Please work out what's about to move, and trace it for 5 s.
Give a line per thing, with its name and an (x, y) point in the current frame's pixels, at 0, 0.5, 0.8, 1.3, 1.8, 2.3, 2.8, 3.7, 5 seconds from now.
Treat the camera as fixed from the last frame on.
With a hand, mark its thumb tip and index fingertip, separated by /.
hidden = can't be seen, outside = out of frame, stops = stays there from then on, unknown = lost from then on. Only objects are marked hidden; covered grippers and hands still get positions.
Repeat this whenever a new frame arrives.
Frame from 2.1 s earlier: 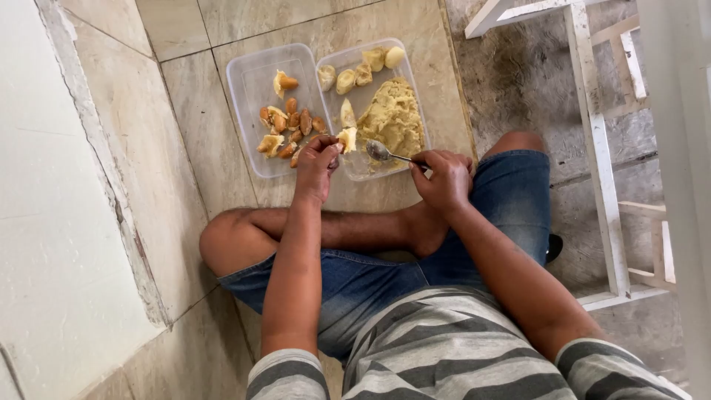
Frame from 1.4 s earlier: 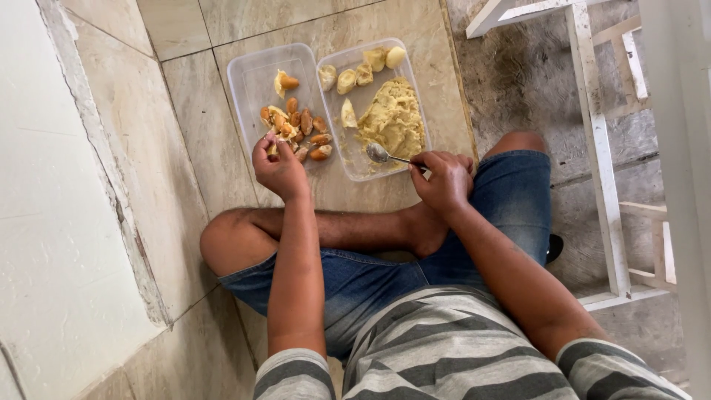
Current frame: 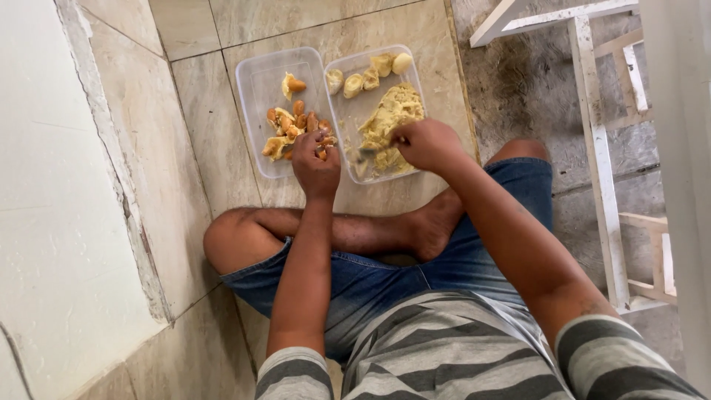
metal spoon: (386, 144) (396, 165) (393, 158) (384, 159) (384, 163) (382, 158) (388, 158) (380, 159) (385, 155)
pale yellow durian piece: (371, 144) (367, 167) (361, 157) stops
left hand: (327, 147)/(323, 134) (347, 158)/(347, 150) (355, 163)/(353, 159) (359, 165)/(358, 165) stops
right hand: (403, 145)/(394, 144) (422, 173)/(417, 168) (414, 166)/(409, 161) (400, 174)/(396, 165) (398, 178)/(392, 168) (397, 172)/(392, 166) (401, 167)/(398, 160) (394, 173)/(389, 167) (400, 172)/(395, 163)

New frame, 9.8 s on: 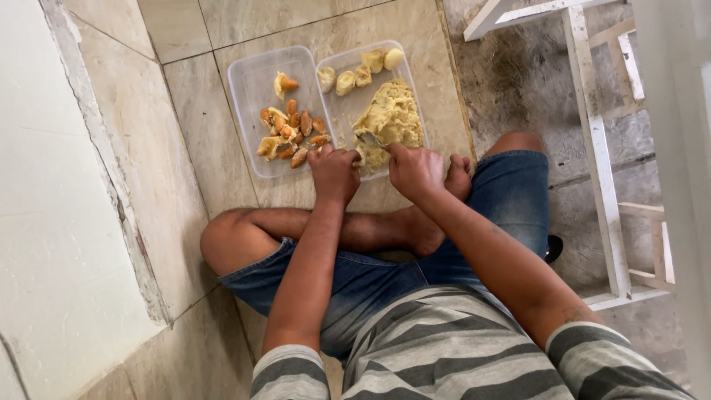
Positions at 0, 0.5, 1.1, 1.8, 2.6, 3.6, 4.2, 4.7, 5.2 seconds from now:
metal spoon: (378, 143) (380, 147) (383, 152) (381, 149) (375, 154) (380, 155) (386, 157) stops
right hand: (393, 157)/(389, 153) (393, 158)/(390, 154) (396, 164)/(393, 159) (395, 163)/(393, 158) (391, 168)/(388, 162) (391, 170)/(391, 164) (396, 171)/(395, 165) stops

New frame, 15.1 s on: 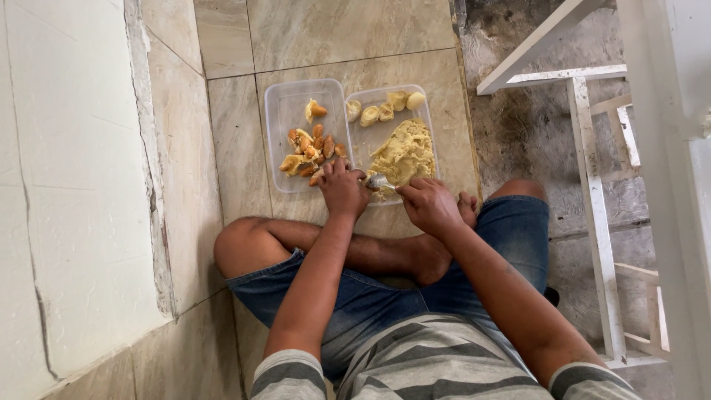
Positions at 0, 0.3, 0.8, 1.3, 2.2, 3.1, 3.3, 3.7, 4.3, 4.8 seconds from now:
metal spoon: (386, 184) (383, 182) (400, 183) (398, 178) (386, 172) (394, 176) (396, 179) (391, 176) (397, 178) (392, 182)
left hand: (359, 189)/(364, 180) (360, 190)/(362, 170) (376, 192)/(368, 188) (370, 191)/(362, 185) stops
right hand: (405, 198)/(398, 192) (399, 194)/(395, 191) (416, 191)/(415, 185) (415, 188)/(412, 180) (403, 185)/(400, 182) (410, 191)/(407, 188) (411, 193)/(411, 194) (407, 190)/(403, 186) (411, 193)/(410, 187) (407, 191)/(402, 187)

